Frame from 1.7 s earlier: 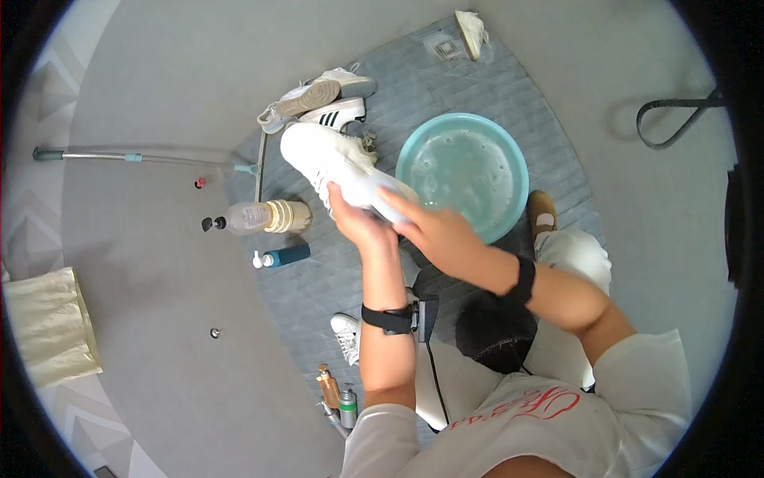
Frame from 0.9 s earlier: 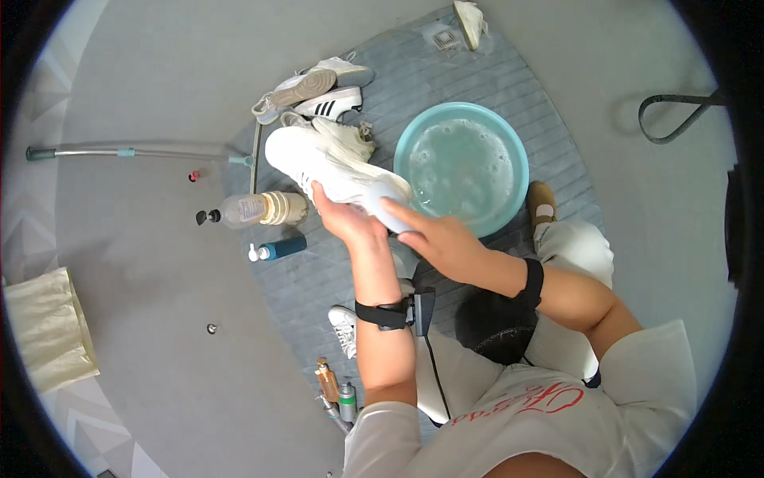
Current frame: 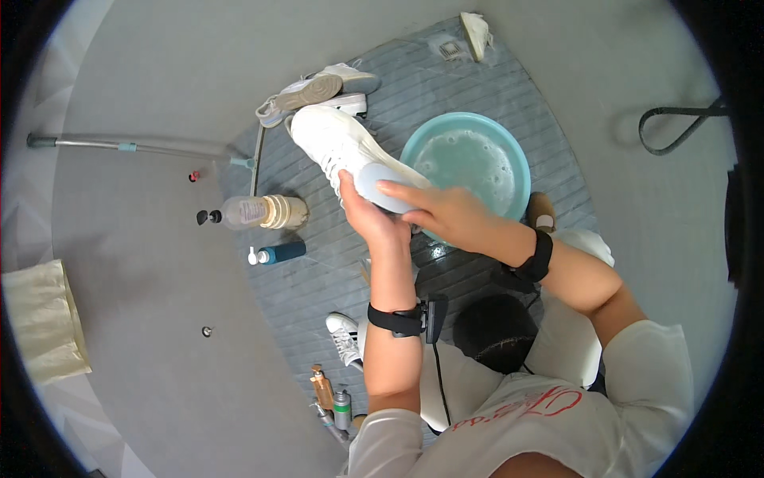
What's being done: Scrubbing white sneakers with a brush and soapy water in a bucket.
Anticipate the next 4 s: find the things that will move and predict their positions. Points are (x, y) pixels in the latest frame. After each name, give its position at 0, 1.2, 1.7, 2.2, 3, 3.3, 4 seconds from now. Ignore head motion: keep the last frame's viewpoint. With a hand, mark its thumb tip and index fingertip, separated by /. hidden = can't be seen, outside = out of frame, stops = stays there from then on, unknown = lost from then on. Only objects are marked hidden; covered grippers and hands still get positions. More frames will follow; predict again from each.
white sneaker with navy heel tab: (350, 153) (378, 179) (377, 186) (355, 184) (437, 167) (391, 166) (363, 169)
pale blue scrub brush: (394, 192) (444, 166) (433, 150) (406, 198) (411, 203) (428, 172) (396, 203)
left hand: (334, 176)/(351, 157) (353, 176)/(373, 160) (350, 179)/(373, 158) (325, 190)/(349, 164) (385, 169)/(424, 159) (362, 174)/(390, 145) (333, 180)/(370, 157)
right hand: (410, 224)/(387, 187) (426, 200)/(424, 165) (423, 185)/(432, 135) (430, 227)/(409, 189) (427, 237)/(399, 198) (437, 204)/(423, 159) (412, 233)/(389, 193)

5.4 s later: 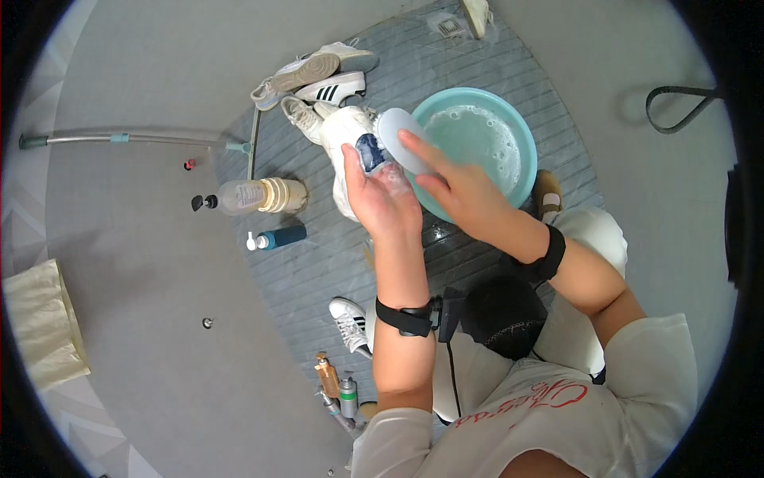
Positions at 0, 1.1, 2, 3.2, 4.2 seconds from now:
white sneaker with navy heel tab: (350, 143) (341, 148) (391, 143) (417, 135) (426, 125)
pale blue scrub brush: (409, 145) (404, 159) (447, 115) (466, 149) (486, 98)
left hand: (330, 152)/(355, 130) (334, 156)/(355, 135) (381, 143)/(382, 145) (464, 183)/(451, 175) (392, 150)/(418, 128)
right hand: (421, 184)/(406, 133) (415, 193)/(399, 143) (457, 157)/(445, 101) (453, 166)/(437, 166) (485, 161)/(460, 109)

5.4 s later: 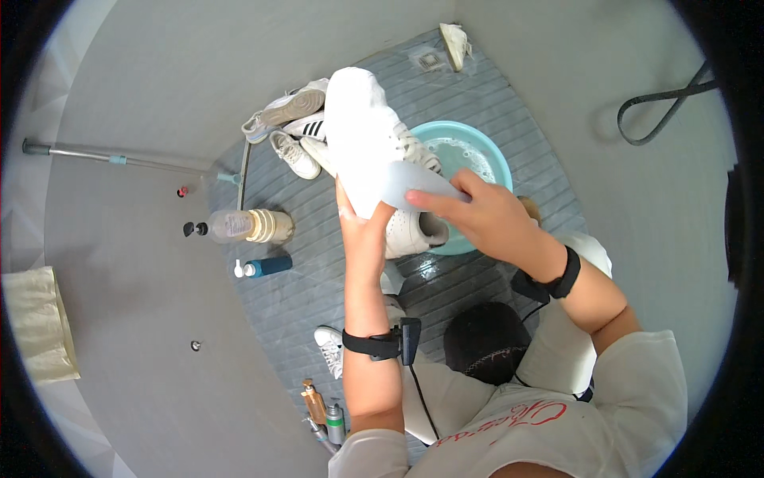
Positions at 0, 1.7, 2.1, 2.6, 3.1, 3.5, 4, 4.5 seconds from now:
white sneaker with navy heel tab: (372, 153) (418, 178) (397, 181) (403, 188) (419, 178) (449, 195) (458, 205) (454, 206)
pale blue scrub brush: (424, 190) (431, 114) (411, 157) (466, 129) (465, 176) (473, 183) hidden hidden
left hand: (395, 192)/(355, 162) (423, 206)/(384, 164) (410, 204)/(369, 165) (413, 202)/(382, 178) (437, 204)/(409, 181) (436, 198)/(431, 196) (451, 221)/(448, 219) (452, 218)/(441, 219)
right hand: (454, 212)/(415, 198) (436, 185)/(419, 146) (431, 185)/(413, 154) (470, 147)/(460, 118) (465, 189)/(464, 172) (468, 197)/(477, 189) (456, 199)/(469, 183) (452, 200)/(462, 187)

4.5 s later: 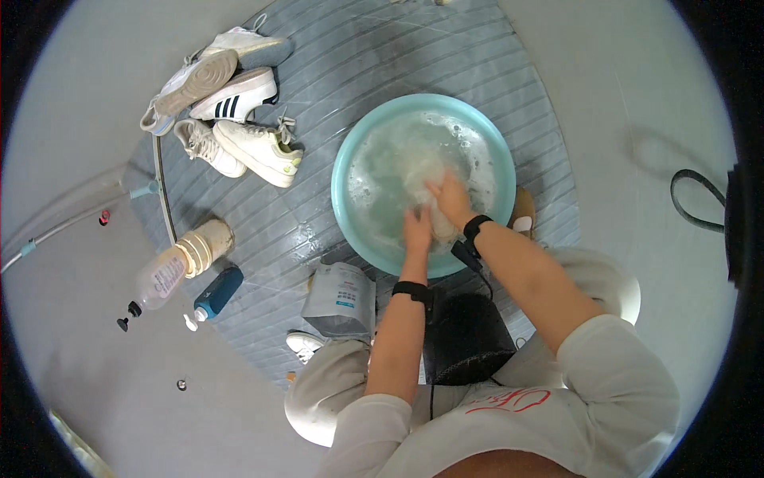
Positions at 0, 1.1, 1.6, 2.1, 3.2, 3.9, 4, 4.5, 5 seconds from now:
white sneaker with navy heel tab: (430, 191) (415, 176) (403, 180) (403, 180) (382, 205) (392, 251) (396, 257) (390, 249) (382, 246)
pale blue scrub brush: hidden hidden hidden hidden hidden (460, 273) (460, 277) (456, 257) (455, 222)
left hand: (428, 208)/(413, 204) (430, 209)/(407, 209) (420, 209)/(409, 205) (420, 212)/(407, 206) (405, 224)/(386, 212) (408, 265)/(404, 236) (412, 269)/(406, 239) (424, 267)/(405, 240) (426, 269)/(403, 238)
right hand: (429, 185)/(441, 166) (407, 211)/(421, 194) (403, 196)/(413, 193) (404, 199)/(412, 194) (427, 213)/(425, 214) (439, 296)/(415, 267) (442, 298)/(416, 267) (437, 273)/(419, 263) (429, 247)/(419, 248)

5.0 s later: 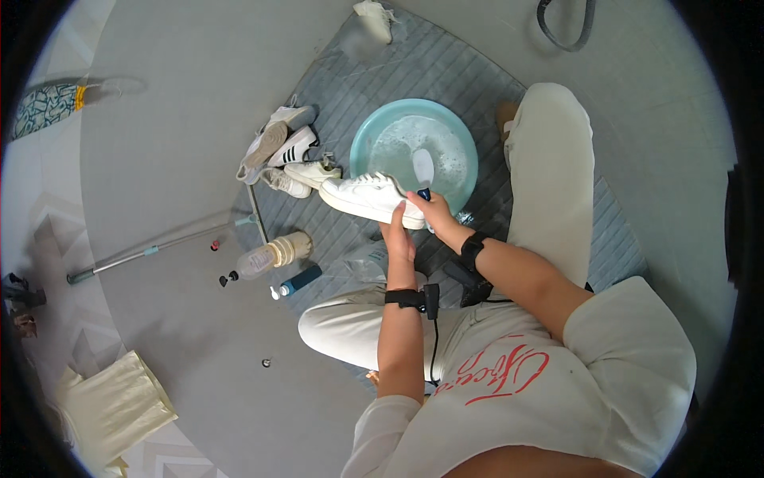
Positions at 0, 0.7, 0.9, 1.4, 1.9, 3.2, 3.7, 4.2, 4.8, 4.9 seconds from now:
white sneaker with navy heel tab: (372, 198) (393, 193) (394, 186) (410, 176) (418, 174) (403, 177) (392, 179) (375, 191) (368, 205) (363, 206)
pale blue scrub brush: (424, 174) (449, 195) (452, 193) (459, 196) (462, 194) (424, 205) (422, 211) (413, 164) (408, 182) (408, 180)
left hand: (400, 204)/(389, 193) (406, 200)/(395, 202) (413, 196)/(391, 198) (436, 194)/(405, 178) (442, 192)/(413, 171) (414, 233)/(377, 216) (415, 237)/(381, 220) (390, 215)/(381, 208) (374, 236)/(381, 219) (373, 241)/(380, 222)
right hand: (407, 194)/(408, 200) (430, 207)/(426, 204) (438, 207)/(434, 203) (447, 209)/(444, 207) (456, 211)/(451, 208) (407, 187)/(398, 179) (398, 202)/(392, 184) (393, 200)/(390, 172) (392, 207)/(387, 198) (389, 211)/(386, 203)

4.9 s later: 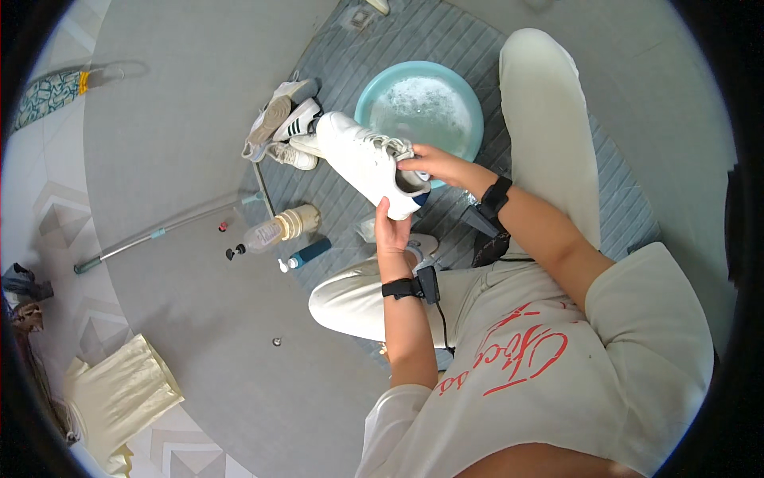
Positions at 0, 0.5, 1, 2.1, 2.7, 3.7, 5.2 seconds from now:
white sneaker with navy heel tab: (370, 161) (372, 153) (382, 131) (415, 121) (400, 124) (378, 153) (397, 169)
pale blue scrub brush: (414, 132) (411, 119) (430, 103) (429, 169) (428, 173) (426, 128) (432, 143)
left hand: (381, 196)/(388, 179) (371, 188)/(383, 176) (404, 178)/(384, 165) (390, 169)/(362, 146) (393, 181)/(364, 158) (397, 197)/(380, 172) (407, 209)/(407, 191)
right hand: (397, 164)/(394, 158) (404, 162)/(398, 150) (422, 146)/(410, 123) (409, 149)/(404, 135) (410, 159)/(406, 146) (416, 171)/(411, 159) (411, 169)/(406, 163)

